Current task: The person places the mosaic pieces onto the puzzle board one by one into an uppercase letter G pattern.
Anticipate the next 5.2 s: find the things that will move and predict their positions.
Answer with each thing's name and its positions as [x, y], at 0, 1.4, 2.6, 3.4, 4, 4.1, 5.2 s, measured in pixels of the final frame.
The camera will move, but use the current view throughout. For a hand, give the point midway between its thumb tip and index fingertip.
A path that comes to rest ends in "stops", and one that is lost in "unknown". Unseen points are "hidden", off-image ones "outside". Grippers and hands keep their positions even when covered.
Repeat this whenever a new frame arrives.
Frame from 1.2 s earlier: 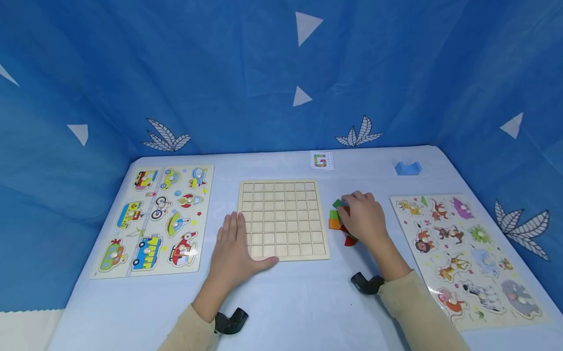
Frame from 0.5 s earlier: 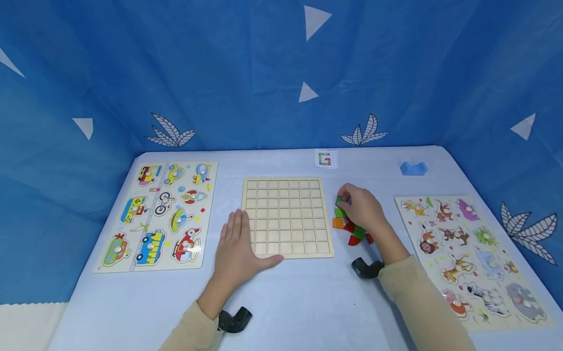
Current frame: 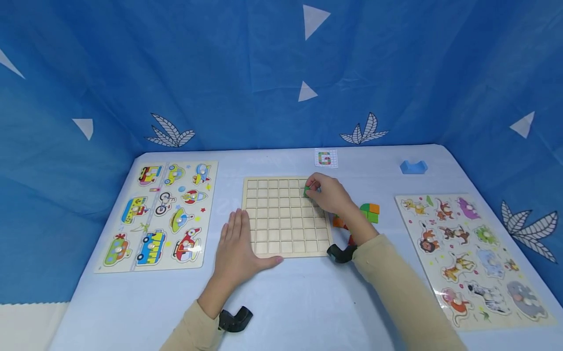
dark green quarter-circle tile: [307, 190] [294, 191] stops
orange square tile: hidden hidden [313, 193] [283, 190] stops
light green square tile: [339, 212] [339, 212] [339, 212] [339, 212] hidden hidden [329, 199]
right hand: [306, 190] [336, 201] [313, 192] [280, 192] [299, 190] [312, 193] [327, 201]

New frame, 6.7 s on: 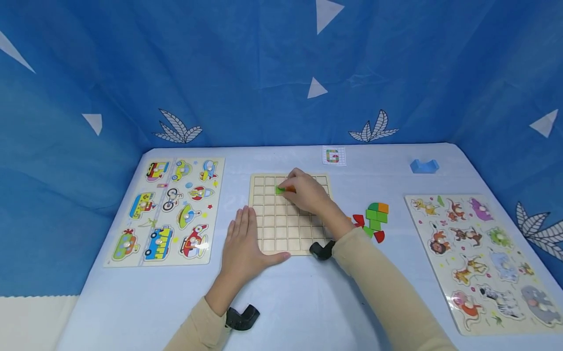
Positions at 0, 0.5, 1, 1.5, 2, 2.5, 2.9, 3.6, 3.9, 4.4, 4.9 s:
dark green quarter-circle tile: [373, 207] [373, 207] [373, 207] [375, 206] [366, 197] [302, 187] [274, 188] [269, 190] stops
right hand: [279, 190] [333, 191] [372, 205] [375, 208] [365, 199] [300, 189] [271, 190] [264, 191] [272, 186] [325, 191] [367, 210]

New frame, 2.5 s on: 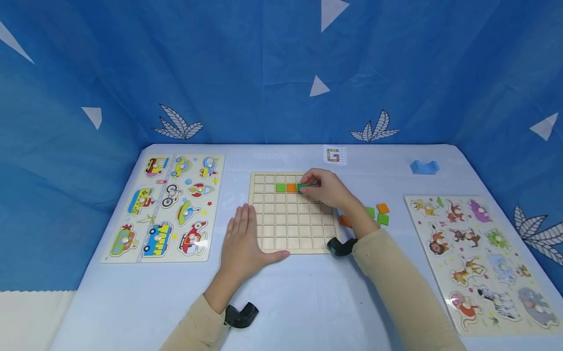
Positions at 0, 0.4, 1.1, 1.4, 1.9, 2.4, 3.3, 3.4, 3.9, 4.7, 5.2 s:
dark green quarter-circle tile: [303, 185] [274, 186] [269, 188] stops
light green square tile: [370, 212] [370, 212] [370, 212] [370, 212] [369, 211] [368, 211] [340, 198] [331, 198] [285, 196] [269, 197] [269, 198]
right hand: [301, 188] [272, 188] [265, 189] [272, 184] [326, 190] [367, 210] [341, 198] [329, 198] [284, 195] [266, 198] [267, 202]

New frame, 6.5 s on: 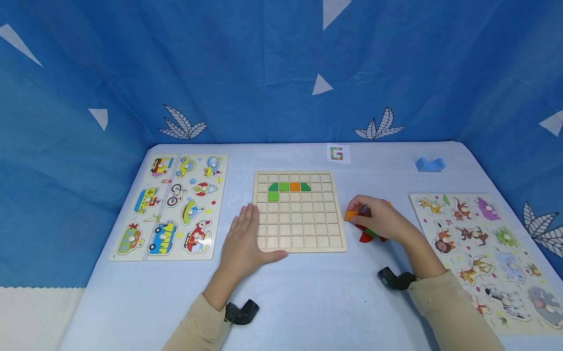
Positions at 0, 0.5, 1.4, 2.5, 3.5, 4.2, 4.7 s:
orange square tile: [350, 214] [307, 204] [273, 206] stops
light green square tile: [379, 224] [379, 224] [379, 224] hidden [376, 222] [295, 214] [275, 216]
right hand: [350, 217] [304, 205] [270, 207] [353, 218] [376, 223] [292, 215] [271, 217]

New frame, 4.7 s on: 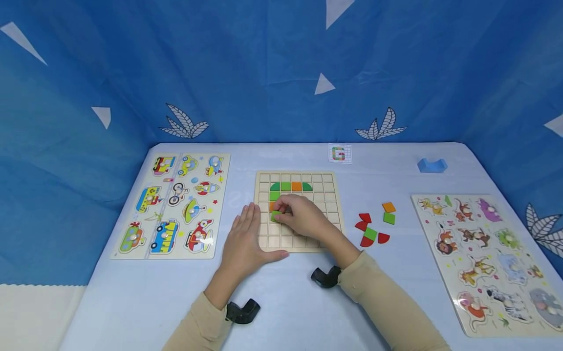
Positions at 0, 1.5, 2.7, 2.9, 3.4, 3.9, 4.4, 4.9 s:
red quarter-circle tile: [364, 217] [364, 217] [341, 210] [315, 215] [281, 227] [275, 227] stops
right hand: [272, 217] [347, 213] [340, 213] [315, 219] [279, 231] [272, 231] [274, 234] [286, 233]

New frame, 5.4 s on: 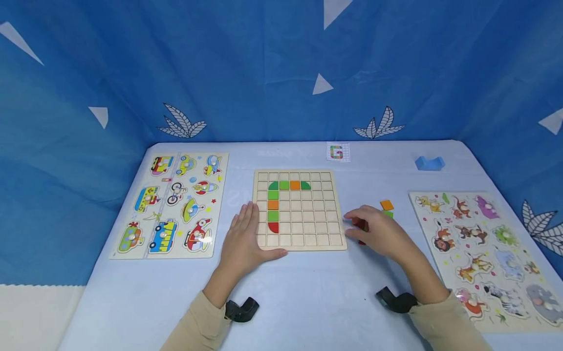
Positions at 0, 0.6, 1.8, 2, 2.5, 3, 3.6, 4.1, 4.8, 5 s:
light green square tile: [369, 231] [369, 230] [288, 224] [285, 226] stops
orange square tile: [386, 205] [386, 205] [386, 205] [386, 205] [386, 205] [386, 204] [385, 204] [381, 202] [321, 215] [307, 223]
right hand: [344, 228] [370, 235] [286, 227] [284, 229] [287, 232] [360, 207] [386, 205] [382, 203] [320, 216] [304, 223]

